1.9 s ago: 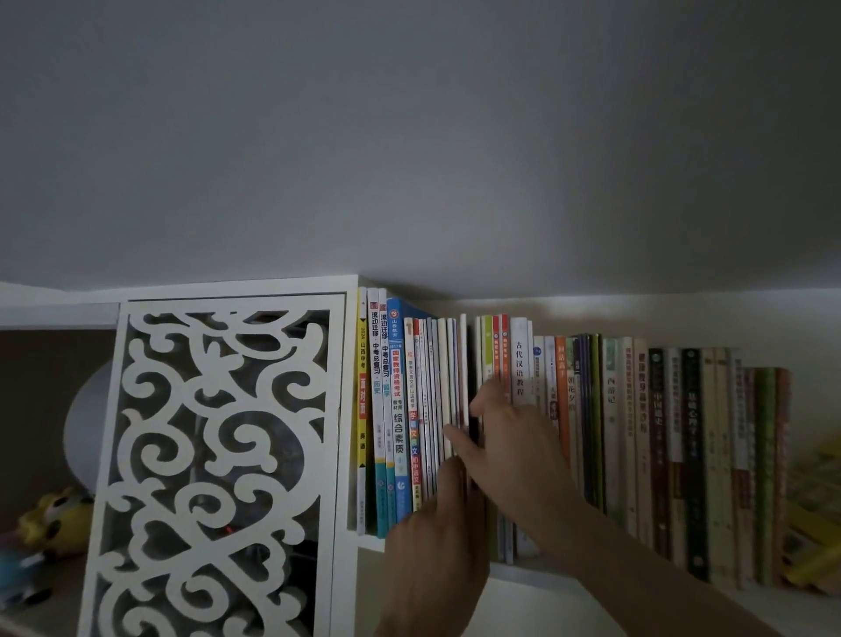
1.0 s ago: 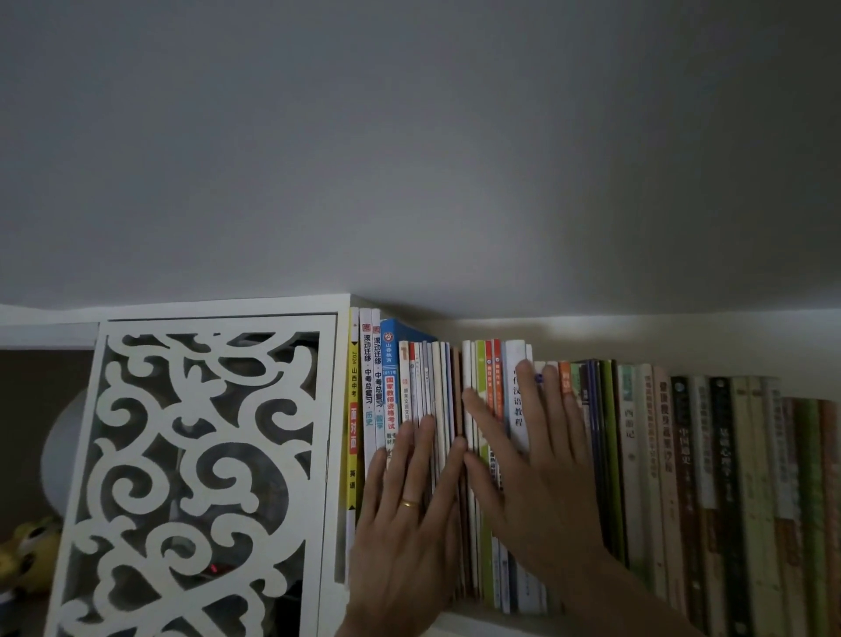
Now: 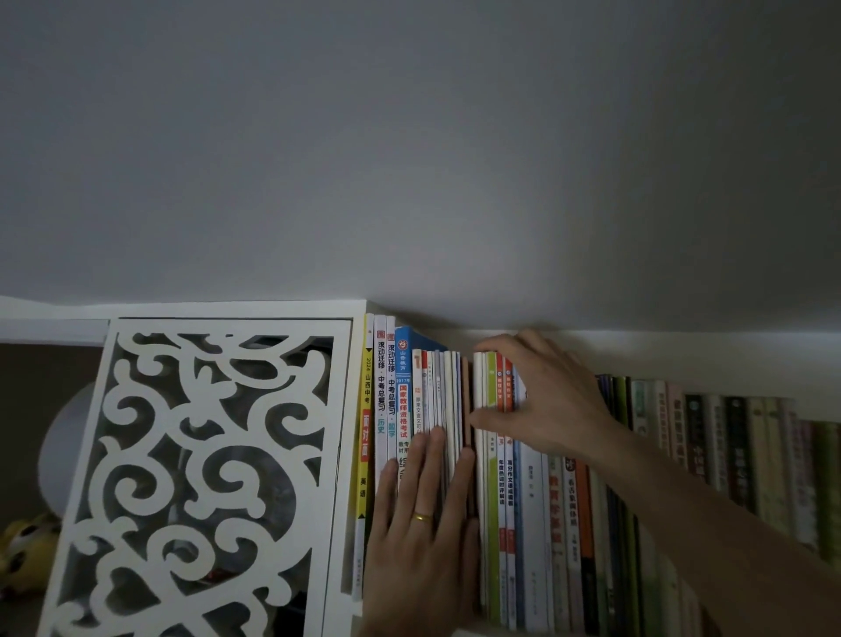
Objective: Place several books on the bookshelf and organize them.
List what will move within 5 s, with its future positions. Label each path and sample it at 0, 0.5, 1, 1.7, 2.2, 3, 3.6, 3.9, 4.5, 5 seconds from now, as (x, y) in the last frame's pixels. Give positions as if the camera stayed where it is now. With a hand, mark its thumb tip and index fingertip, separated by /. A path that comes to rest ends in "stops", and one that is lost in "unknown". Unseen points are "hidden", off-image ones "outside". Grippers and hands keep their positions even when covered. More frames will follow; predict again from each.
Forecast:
thin brown book: (467, 414) (467, 414) (496, 447) (537, 470) (589, 500) (558, 449) (539, 430) (535, 472) stops
left hand: (473, 518)/(459, 452) (485, 516)/(472, 478) (499, 510)/(485, 483) unknown
right hand: (466, 418)/(475, 347) (493, 420)/(506, 352) (491, 424)/(512, 347) (524, 525)/(527, 453) (553, 488)/(565, 456) (610, 471)/(597, 447) (527, 451)/(525, 419) (540, 471)/(547, 470) (535, 522)/(540, 523) (554, 433)/(552, 340)

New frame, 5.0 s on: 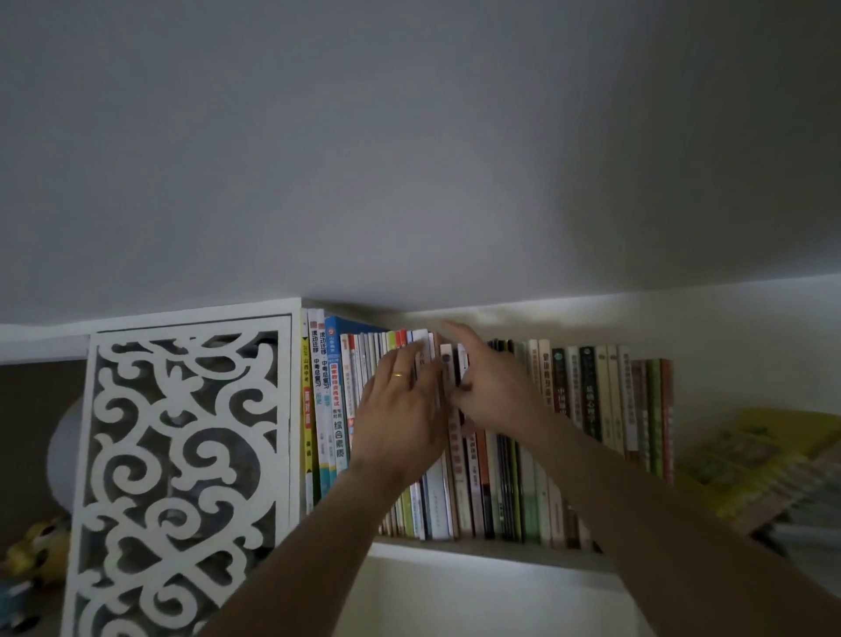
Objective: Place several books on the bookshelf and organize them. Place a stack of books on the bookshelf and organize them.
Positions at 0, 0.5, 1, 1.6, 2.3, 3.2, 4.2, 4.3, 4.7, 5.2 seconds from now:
bunch of yellow and pastel books: (769, 475) (769, 475) (769, 475) (694, 481) (605, 416) (615, 450) (628, 448) (633, 448) (642, 431) (664, 446)
left hand: (454, 397)/(436, 349) (451, 405)/(445, 359) (834, 475)/(780, 411) outside/(820, 461) (810, 462)/(731, 386) (712, 477)/(662, 412) (711, 491)/(649, 437) (683, 505)/(646, 442) (605, 501)/(582, 440) (517, 498)/(501, 433)
right hand: (448, 389)/(442, 316) (454, 399)/(453, 327) (829, 469)/(815, 421) outside (722, 438)/(722, 363) (697, 433)/(691, 354) (735, 521)/(723, 424) (724, 516)/(735, 421) (672, 485)/(718, 406) (592, 563)/(569, 467)

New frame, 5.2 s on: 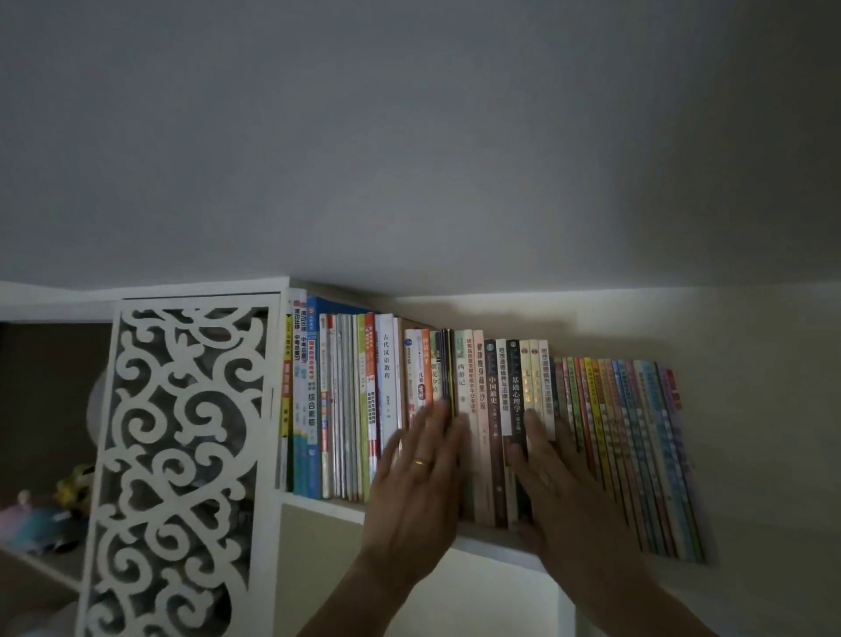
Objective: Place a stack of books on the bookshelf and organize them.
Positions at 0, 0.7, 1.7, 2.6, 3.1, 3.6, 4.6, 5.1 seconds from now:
left hand: (460, 477)/(454, 416) (379, 487)/(377, 428) (324, 454)/(309, 405) (563, 576)/(561, 527) outside unknown
right hand: (532, 546)/(520, 455) (434, 462)/(437, 397) (361, 475)/(351, 420) (592, 588)/(592, 546) unknown

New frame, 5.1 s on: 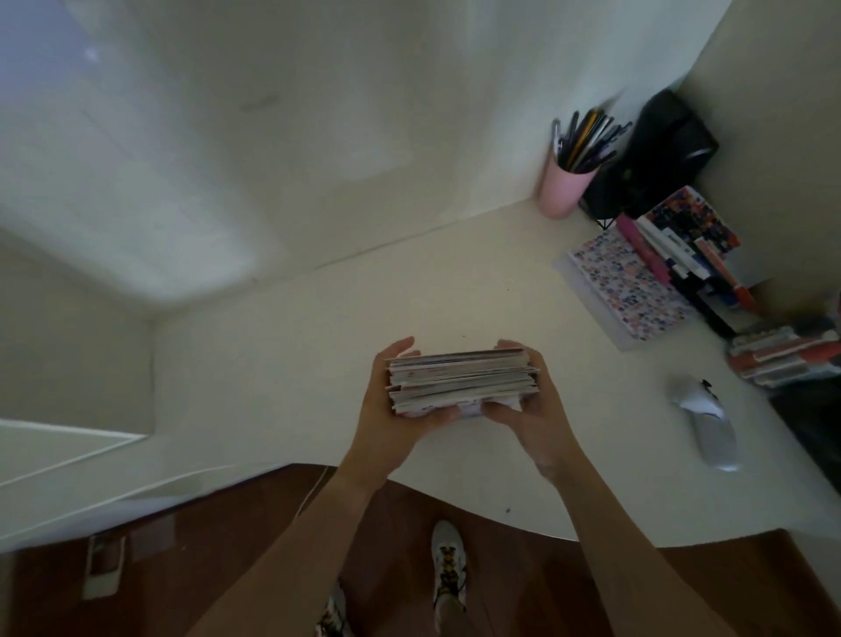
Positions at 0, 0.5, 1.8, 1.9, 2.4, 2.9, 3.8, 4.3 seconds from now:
stack of small square picture books: (463, 384) (458, 377) (465, 393) (464, 378) outside hidden hidden hidden
left hand: (449, 416)/(410, 351) (405, 352)/(394, 324) (435, 414)/(415, 381) (433, 410)/(415, 377) (75, 541)/outside unknown
right hand: (483, 410)/(500, 355) (499, 347)/(500, 341) (475, 403)/(490, 373) (472, 397)/(490, 366) (196, 373)/(196, 259) unknown

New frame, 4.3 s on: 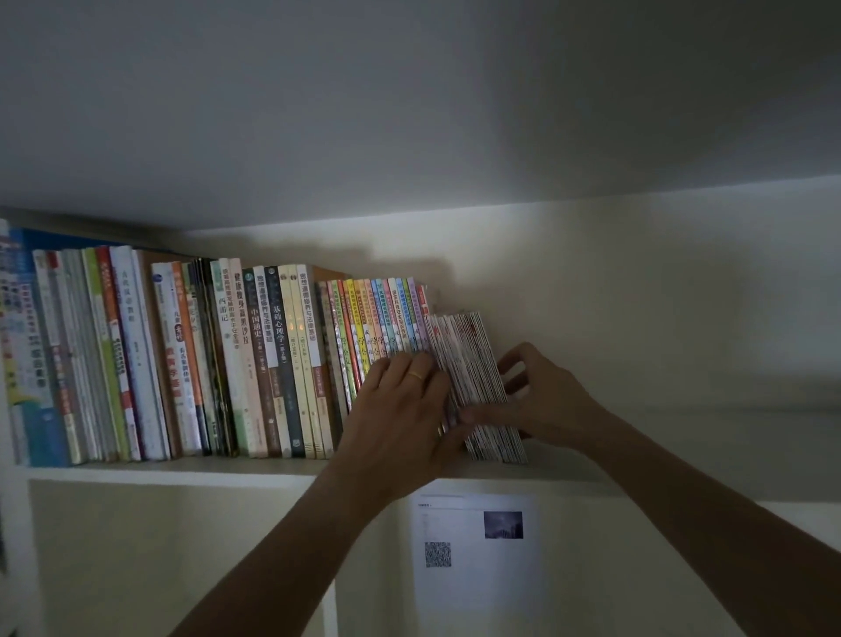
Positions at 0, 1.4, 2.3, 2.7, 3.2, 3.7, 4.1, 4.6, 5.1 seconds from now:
stack of small square picture books: (476, 387) (414, 365) (384, 365) (308, 378) stops
left hand: (473, 410)/(437, 390) (346, 411)/(359, 353) (319, 405)/(338, 355) (180, 427)/(204, 377) (154, 426)/(158, 354) (147, 392)/(154, 330) (201, 376)/(192, 312) (107, 392)/(93, 333) (176, 406)/(172, 349)
right hand: (463, 416)/(496, 372) (401, 377)/(477, 293) (404, 363)/(472, 296) (242, 393)/(238, 330) (207, 412)/(205, 344) (193, 343)/(207, 267) (189, 305)/(182, 262) (190, 386)/(205, 319) (272, 408)/(288, 338)

